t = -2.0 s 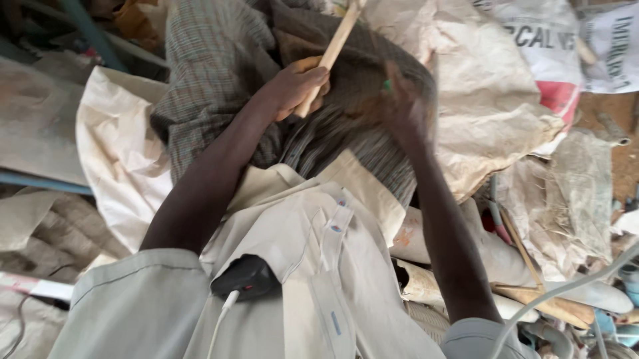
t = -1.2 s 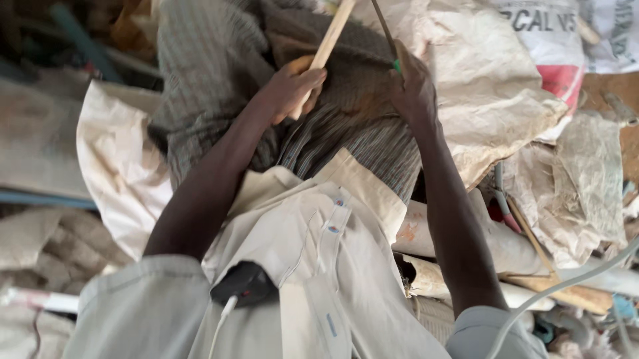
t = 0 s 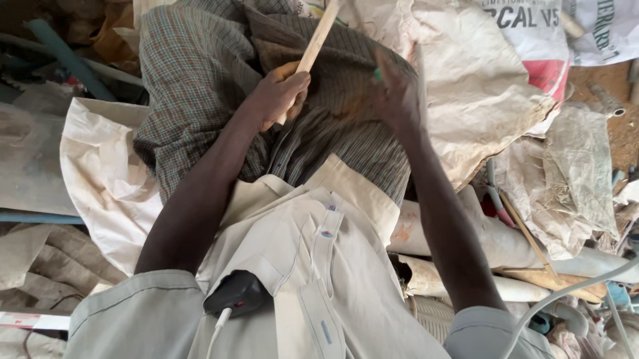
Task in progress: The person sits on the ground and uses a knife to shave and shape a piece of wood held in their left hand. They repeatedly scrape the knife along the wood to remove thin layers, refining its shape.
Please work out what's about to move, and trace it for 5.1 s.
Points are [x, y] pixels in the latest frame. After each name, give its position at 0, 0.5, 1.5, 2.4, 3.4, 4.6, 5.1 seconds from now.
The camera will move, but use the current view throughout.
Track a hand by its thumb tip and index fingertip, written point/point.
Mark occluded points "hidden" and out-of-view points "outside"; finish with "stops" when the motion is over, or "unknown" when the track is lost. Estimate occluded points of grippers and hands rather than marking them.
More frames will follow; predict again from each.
pale wooden stick: [310, 56] [320, 57] [306, 54] [324, 55] [305, 57] [302, 57] [323, 52]
green-handled knife: [377, 70] [386, 73] [378, 63] [399, 55] [376, 62] [385, 50] [393, 53]
left hand: [314, 68]/[313, 79] [313, 72]/[311, 85] [305, 63]/[311, 70] [314, 73]/[316, 79] [301, 67]/[305, 73] [306, 72]/[307, 54] [312, 77]/[312, 52]
right hand: [384, 82]/[388, 53] [379, 69]/[385, 37] [376, 74]/[382, 47] [385, 69]/[390, 46] [379, 64]/[379, 38] [388, 63]/[390, 40] [389, 79]/[378, 54]

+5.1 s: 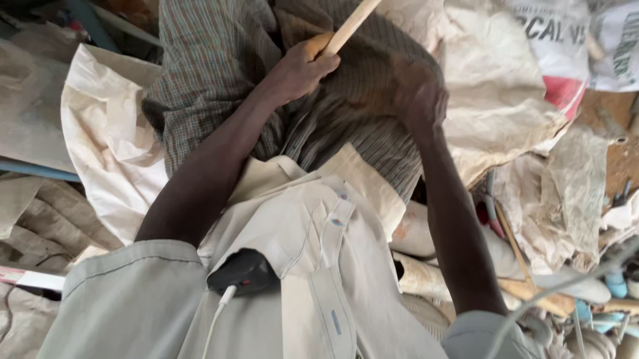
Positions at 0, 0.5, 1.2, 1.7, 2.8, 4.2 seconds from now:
pale wooden stick: [340, 38] [328, 43] [334, 41] [325, 39] [338, 30] [322, 38]
green-handled knife: [411, 48] [418, 51] [407, 64] [411, 44] hidden [398, 42]
right hand: [403, 74]/[395, 47] [418, 63]/[427, 33] [405, 61]/[411, 35] [410, 62]/[415, 37] [403, 65]/[410, 39] [401, 59]/[409, 33]

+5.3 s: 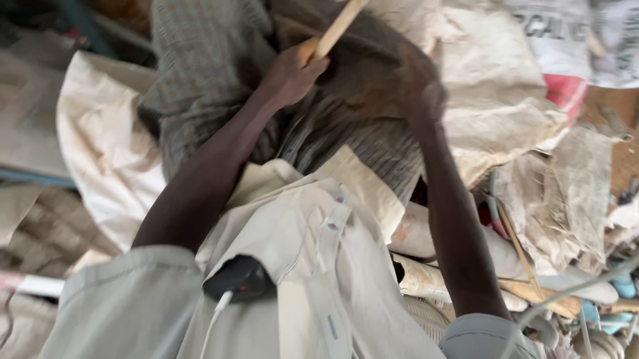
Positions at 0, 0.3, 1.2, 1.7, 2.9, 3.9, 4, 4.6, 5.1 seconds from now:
pale wooden stick: [333, 35] [319, 36] [329, 42] [319, 38] [328, 45] [328, 49] [324, 49] [328, 55] [335, 57]
green-handled knife: hidden hidden [414, 46] [390, 55] [385, 52] [372, 55] [349, 61] [379, 44] [393, 39]
left hand: [321, 61]/[322, 50] [319, 62]/[318, 42] [321, 67]/[317, 46] [320, 55]/[323, 47] [319, 66]/[323, 58] [325, 59]/[330, 56] [329, 58]/[331, 59] [329, 74]/[328, 71] [329, 81]/[330, 75]
right hand: [402, 59]/[406, 34] [405, 60]/[407, 35] [407, 65]/[412, 41] [399, 63]/[405, 40] [371, 59]/[383, 37] [362, 54]/[374, 32] [355, 62]/[364, 42] [363, 52]/[372, 38] [378, 49]/[379, 46]

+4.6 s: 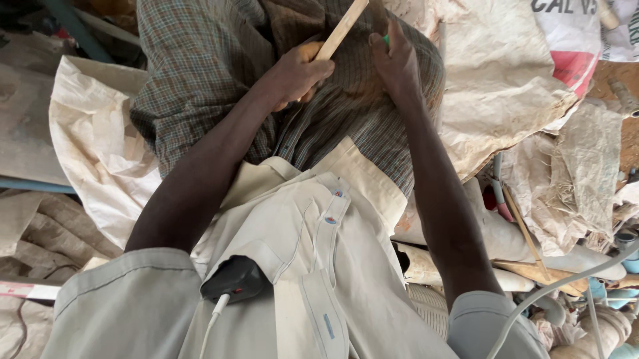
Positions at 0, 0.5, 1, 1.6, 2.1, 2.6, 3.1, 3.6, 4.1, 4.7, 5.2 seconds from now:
pale wooden stick: [332, 44] [339, 47] [339, 49] [342, 52] [352, 63] [349, 57] [350, 46] [351, 49] [341, 49] [355, 45] [328, 44]
green-handled knife: [384, 33] [399, 28] [402, 29] [406, 30] [423, 48] [417, 40] [396, 38] [386, 32] [395, 19] [407, 26] [380, 28]
left hand: [333, 65]/[332, 61] [332, 72]/[334, 65] [337, 75]/[338, 76] [334, 78]/[332, 83] [337, 87]/[338, 92] [333, 82]/[340, 78] [336, 80]/[335, 68] [330, 81]/[334, 69] [331, 84]/[331, 81] [335, 81]/[330, 73] [325, 76]/[321, 50]
right hand: [368, 42]/[378, 27] [384, 39]/[385, 35] [396, 31]/[405, 19] [402, 36]/[407, 27] [413, 60]/[417, 50] [407, 52]/[412, 52] [404, 51]/[404, 48] [385, 43]/[392, 44] [393, 38]/[398, 43] [396, 35]/[400, 34] [386, 38]/[397, 34]

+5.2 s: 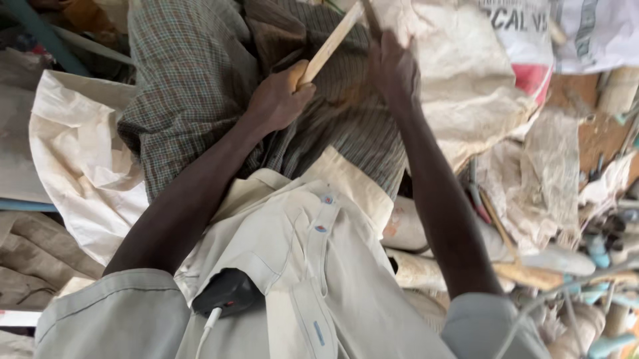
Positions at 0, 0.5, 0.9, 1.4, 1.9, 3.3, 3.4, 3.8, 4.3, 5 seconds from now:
pale wooden stick: [326, 50] [336, 46] [335, 44] [326, 45] [323, 43] [317, 36] [320, 35] [318, 39] [316, 45] [319, 52]
green-handled knife: [376, 35] [374, 48] [378, 43] [397, 40] [386, 44] [333, 52] [330, 54] [329, 56] [342, 49] [340, 62]
left hand: [324, 80]/[320, 56] [327, 76]/[324, 75] [328, 70]/[330, 63] [324, 65]/[332, 58] [318, 65]/[324, 43] [317, 66]/[314, 47] [318, 65]/[317, 46] [319, 60]/[320, 50] [318, 60]/[320, 68] [320, 70]/[321, 74]
right hand: [382, 45]/[392, 41] [374, 55]/[384, 47] [377, 54]/[389, 39] [387, 56]/[394, 50] [375, 66]/[382, 57] [338, 71]/[348, 55] [339, 74]/[346, 55] [332, 75]/[344, 61] [340, 67]/[348, 55] [340, 78]/[347, 71]

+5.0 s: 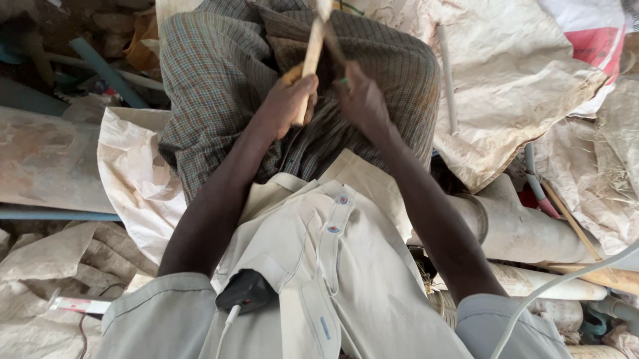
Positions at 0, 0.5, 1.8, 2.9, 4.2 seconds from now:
pale wooden stick: [313, 58] [311, 48] [293, 41] [285, 43] [305, 63]
green-handled knife: [339, 62] [331, 65] [349, 70] [372, 67] [327, 80]
left hand: [315, 75]/[320, 78] [311, 66]/[320, 62] [294, 53]/[301, 62] [279, 47]/[280, 25] [306, 62]/[316, 59]
right hand: [342, 77]/[348, 69] [334, 87]/[342, 69] [342, 82]/[350, 62] [360, 80]/[361, 77] [330, 99]/[330, 67]

